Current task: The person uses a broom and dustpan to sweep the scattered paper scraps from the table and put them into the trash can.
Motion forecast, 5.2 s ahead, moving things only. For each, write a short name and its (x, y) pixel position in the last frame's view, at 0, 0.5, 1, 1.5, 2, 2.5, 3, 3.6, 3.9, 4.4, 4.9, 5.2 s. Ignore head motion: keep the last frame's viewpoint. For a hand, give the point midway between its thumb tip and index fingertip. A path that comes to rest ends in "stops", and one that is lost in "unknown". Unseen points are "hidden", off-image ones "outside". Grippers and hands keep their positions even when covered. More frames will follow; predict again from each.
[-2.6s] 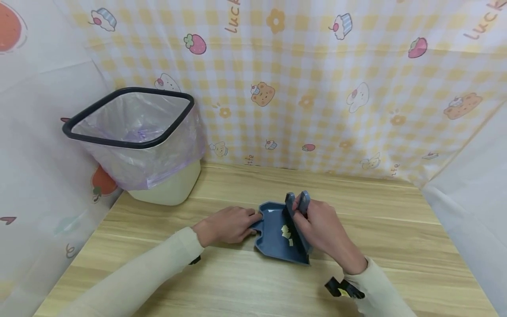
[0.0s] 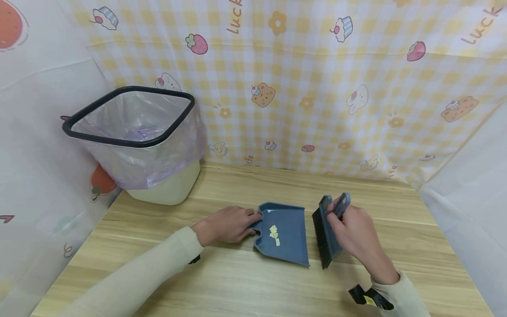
blue dustpan: (281, 233) (281, 233) (281, 229) (280, 211) (279, 188) (274, 171) (257, 147) (219, 121) (198, 114) (163, 109) (139, 108) (131, 108)
pale yellow paper scraps: (274, 234) (274, 234) (274, 231) (273, 213) (271, 191) (266, 175) (250, 151) (211, 127) (192, 120) (159, 116) (135, 114) (129, 115)
left hand: (254, 227) (253, 227) (254, 221) (250, 203) (245, 183) (238, 166) (219, 141) (177, 119) (156, 114) (121, 110) (92, 111) (86, 110)

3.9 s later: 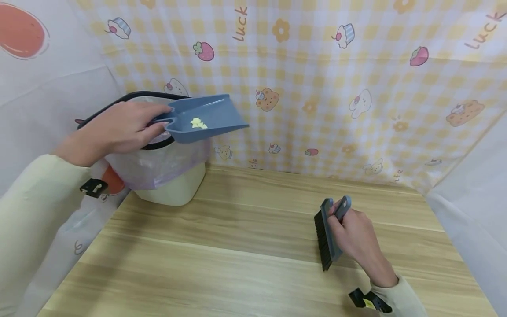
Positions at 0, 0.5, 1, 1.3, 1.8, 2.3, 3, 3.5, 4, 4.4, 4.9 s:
blue dustpan: (204, 118) (171, 113) (148, 112) (141, 112) (135, 107) (138, 105) (141, 102) (136, 98) (139, 98) (148, 103) (168, 106)
pale yellow paper scraps: (198, 123) (167, 119) (144, 118) (139, 119) (132, 116) (145, 133) hidden hidden hidden hidden hidden
left hand: (164, 117) (132, 114) (105, 115) (99, 113) (92, 113) (98, 113) (102, 109) (93, 106) (85, 114) (96, 119) (119, 123)

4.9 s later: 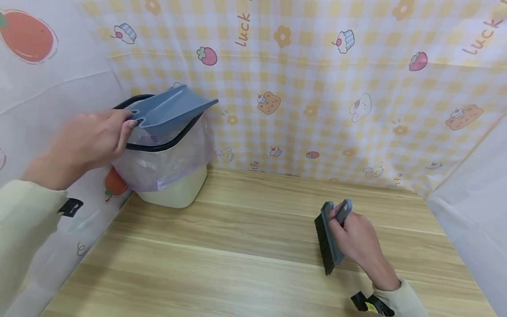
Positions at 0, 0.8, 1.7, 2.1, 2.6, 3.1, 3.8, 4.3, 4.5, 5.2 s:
blue dustpan: (172, 109) (215, 132) (251, 177) (260, 194) (271, 214) (280, 233) (285, 245) stops
left hand: (124, 125) (169, 142) (211, 181) (222, 197) (236, 212) (249, 228) (255, 238) stops

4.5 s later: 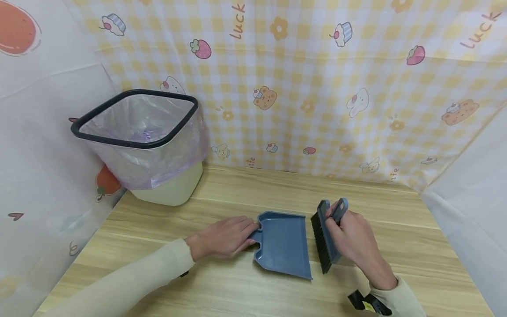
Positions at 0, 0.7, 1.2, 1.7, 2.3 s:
blue hand brush with black bristles: (326, 235) (326, 235) (319, 228) (297, 241) hidden
right hand: (326, 216) (326, 216) (319, 223) (301, 254) unknown

